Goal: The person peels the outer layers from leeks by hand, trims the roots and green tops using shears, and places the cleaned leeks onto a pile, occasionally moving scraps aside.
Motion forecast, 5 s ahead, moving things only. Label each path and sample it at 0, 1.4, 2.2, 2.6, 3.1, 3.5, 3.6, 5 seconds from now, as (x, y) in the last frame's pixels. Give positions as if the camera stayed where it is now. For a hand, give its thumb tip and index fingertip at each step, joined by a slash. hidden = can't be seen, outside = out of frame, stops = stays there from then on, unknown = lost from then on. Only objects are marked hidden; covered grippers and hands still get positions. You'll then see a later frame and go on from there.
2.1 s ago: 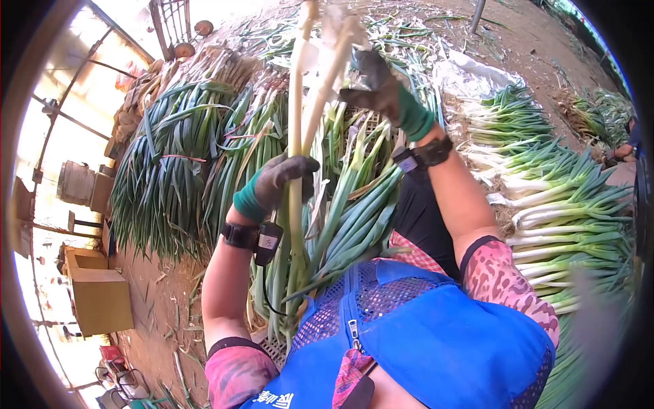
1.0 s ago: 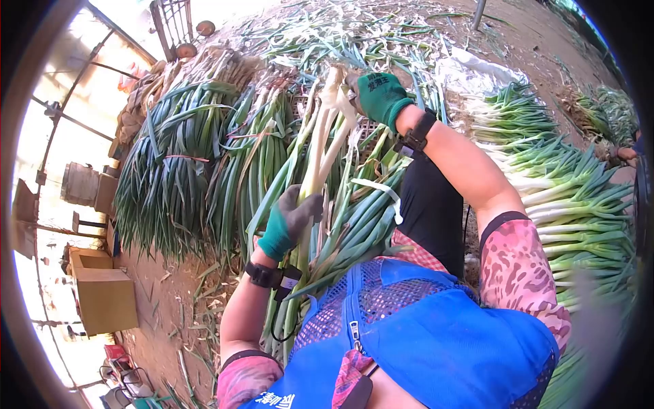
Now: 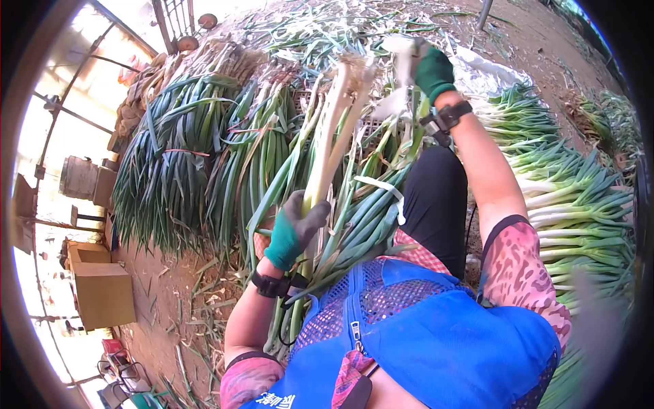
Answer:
bunch of long white-stemmed leeks: (312, 199) (307, 198) (294, 202) (290, 201) (270, 201) (262, 195) (255, 189) (315, 86)
handful of peeled leek skins: (404, 92) (423, 98) (464, 103) hidden hidden hidden hidden hidden
trimming shears: hidden hidden hidden (484, 228) (303, 104) (272, 124) (262, 131) (409, 152)
left hand: (326, 204)/(321, 201) (311, 198)/(316, 191) (300, 201)/(304, 199) (293, 200)/(299, 197) (265, 198)/(276, 190) (272, 197)/(274, 190) (262, 191)/(264, 184) (394, 134)/(408, 131)
right hand: (401, 53)/(401, 49) (430, 67)/(424, 59) (514, 68)/(513, 69) (483, 228)/(492, 220) (309, 94)/(287, 94) (262, 120)/(241, 106) (258, 141)/(229, 105) (403, 192)/(397, 157)

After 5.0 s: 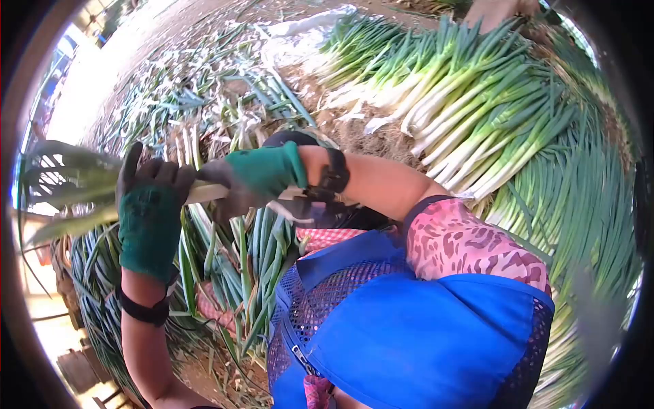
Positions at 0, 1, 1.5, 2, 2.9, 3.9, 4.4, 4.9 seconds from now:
bunch of long white-stemmed leeks: (128, 189) (477, 128) (445, 91) stops
bunch of leeks with loose outer leaves: hidden hidden hidden hidden (216, 218) (201, 240) (177, 260) (154, 301)
loose green leek leaf: hidden hidden (189, 273) (208, 254) hidden hidden hidden hidden
left hand: (176, 186)/(185, 174) (250, 240)/(239, 226) (178, 249)/(169, 227) (168, 252)/(154, 243) (219, 260)/(217, 249) (163, 211)/(171, 209) (135, 246)/(131, 245) (129, 267)/(134, 273)
right hand: (220, 221)/(204, 194) (443, 93)/(441, 102) (390, 62)/(401, 60) (252, 166)/(267, 164) (226, 189)/(214, 194) (196, 179)/(195, 188) (160, 259)/(160, 249) (196, 232)/(204, 215)

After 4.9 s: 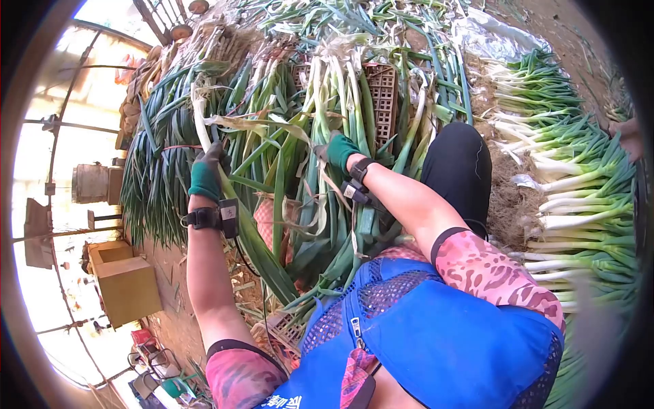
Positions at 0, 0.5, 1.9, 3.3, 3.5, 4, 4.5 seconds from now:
bunch of leeks with loose outer leaves: (225, 189) (270, 171) (246, 140) (222, 203) (199, 220) (198, 207) (196, 185)
single long leek: (405, 151) (405, 151) (405, 151) (424, 137) (447, 123) (584, 129) (425, 109)
left hand: (219, 141)/(220, 149) (269, 118)/(273, 120) (236, 105)/(246, 102) (204, 182)/(214, 179) (186, 205)/(197, 188) (166, 105)/(169, 96) (204, 140)/(207, 127)
right hand: (313, 149)/(330, 137) (340, 123)/(350, 120) (338, 135)/(340, 134) (436, 117)/(421, 121) (455, 114)/(440, 116) unknown

